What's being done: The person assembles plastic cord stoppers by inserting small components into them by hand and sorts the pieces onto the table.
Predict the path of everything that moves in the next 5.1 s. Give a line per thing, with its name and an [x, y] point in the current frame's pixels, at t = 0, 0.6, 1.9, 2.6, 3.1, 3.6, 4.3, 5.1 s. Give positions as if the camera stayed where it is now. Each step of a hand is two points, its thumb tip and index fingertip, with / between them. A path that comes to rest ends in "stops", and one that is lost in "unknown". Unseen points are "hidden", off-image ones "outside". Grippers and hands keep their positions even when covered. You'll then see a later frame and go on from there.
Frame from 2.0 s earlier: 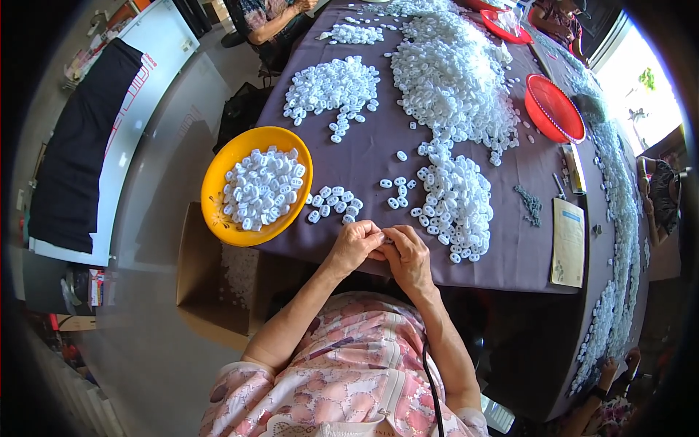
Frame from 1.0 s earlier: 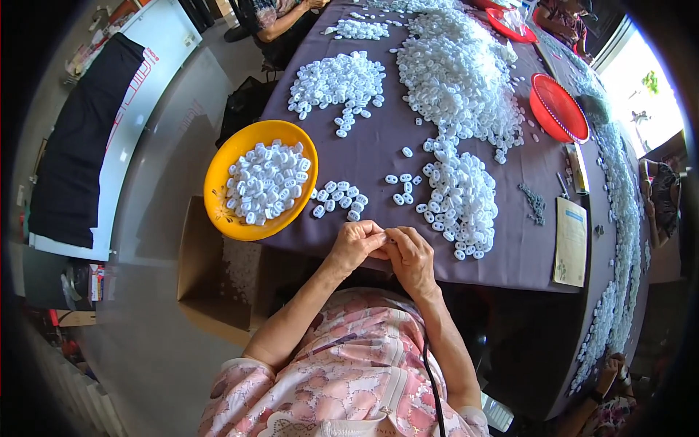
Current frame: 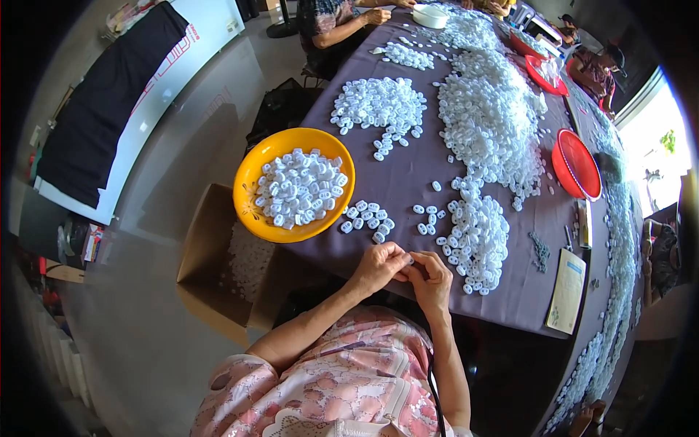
left hand: [407, 254]/[407, 261] [374, 236]/[367, 233] [380, 231]/[382, 223] [382, 234]/[386, 224] [427, 220]/[428, 213] [432, 218]/[433, 215] [439, 261]/[440, 255] [441, 263]/[445, 255]
right hand: [408, 268]/[413, 255] [409, 268]/[412, 258] [533, 275]/[535, 275] [536, 275]/[539, 271] [537, 273]/[538, 270] [536, 275]/[536, 273] [447, 269]/[449, 260] [447, 271]/[450, 262]

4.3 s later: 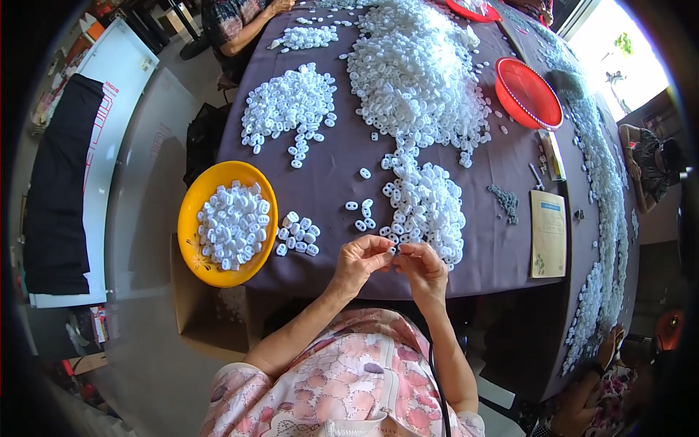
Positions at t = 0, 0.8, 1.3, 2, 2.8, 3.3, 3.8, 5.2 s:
small white stopper insert: [392, 250] [395, 251] [394, 255] [391, 262] [371, 246] [390, 246] stops
small metal spring: [399, 250] [399, 251] [397, 256] [393, 262] [375, 246] hidden hidden hidden
left hand: [390, 253]/[390, 245] [393, 254]/[395, 244] [393, 255]/[394, 251] [391, 260]/[391, 258] [369, 244]/[371, 238] [390, 245]/[390, 242] stops
right hand: [402, 258]/[400, 250] [401, 260]/[401, 251] [398, 260]/[399, 257] [393, 264]/[395, 263] [389, 236]/[385, 226] [407, 249]/[409, 241] [411, 251]/[413, 242] [405, 245]/[405, 240]

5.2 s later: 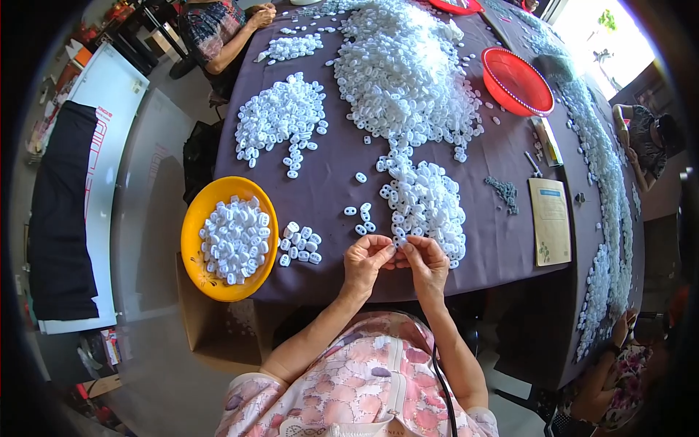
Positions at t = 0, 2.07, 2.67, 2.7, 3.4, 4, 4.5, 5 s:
white oval stopper shell: [401, 243] [407, 245] [418, 243] [418, 243] [433, 242] [455, 240] hidden hidden
left hand: [391, 244]/[389, 242] [400, 245]/[400, 241] [404, 246]/[406, 245] [404, 245]/[406, 244] [395, 235]/[395, 230] [388, 253]/[389, 248] stops
right hand: [407, 245]/[406, 240] [409, 249]/[410, 242] [422, 245]/[421, 239] [423, 244]/[422, 239] [437, 246]/[436, 237] [459, 246]/[459, 240] [419, 259]/[419, 257] [412, 253]/[415, 252]

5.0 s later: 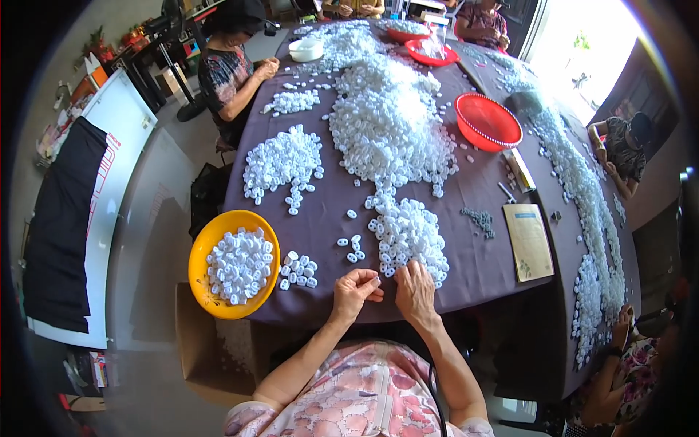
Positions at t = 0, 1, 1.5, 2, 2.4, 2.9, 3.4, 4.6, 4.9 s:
right hand: [399, 277]/[401, 276] [387, 284]/[387, 280] [389, 287]/[391, 284] [387, 287]/[391, 285] [388, 285]/[389, 278] [389, 286]/[389, 284] [383, 292]/[382, 288] [386, 284]/[386, 281] [385, 283]/[385, 280]

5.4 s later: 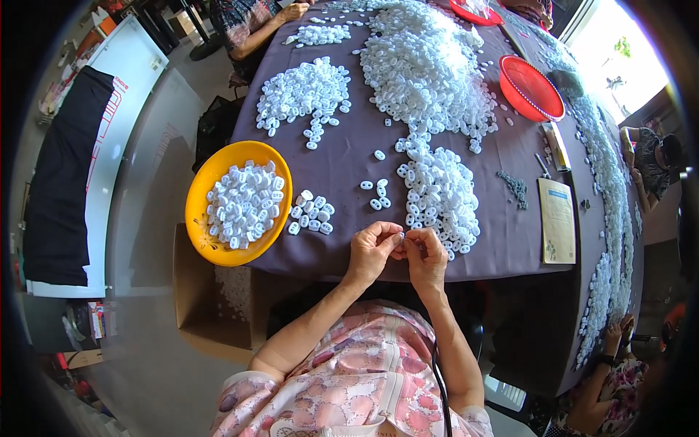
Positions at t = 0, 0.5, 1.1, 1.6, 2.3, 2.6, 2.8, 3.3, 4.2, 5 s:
right hand: [408, 240]/[408, 239] [408, 241]/[409, 240] [409, 242]/[411, 237] [410, 240]/[410, 242] [414, 233]/[416, 224] [411, 231]/[412, 225] stops

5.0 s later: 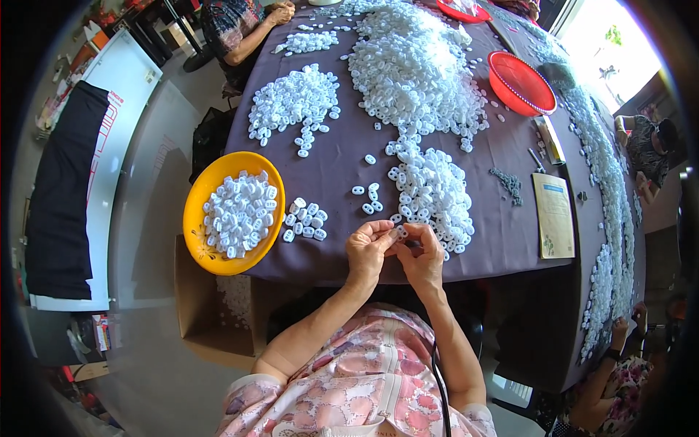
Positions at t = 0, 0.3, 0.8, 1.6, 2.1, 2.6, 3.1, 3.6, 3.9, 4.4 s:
white oval stopper shell: [401, 233] [401, 231] [400, 233] [400, 238] [400, 240] stops
left hand: [393, 228]/[393, 224] [392, 230]/[392, 227] [399, 232]/[397, 227] [392, 228]/[395, 230] [393, 234]/[393, 235] [391, 234]/[392, 236] [391, 236]/[391, 238] [390, 238]/[390, 242] [390, 240]/[390, 244] [390, 236]/[391, 237]

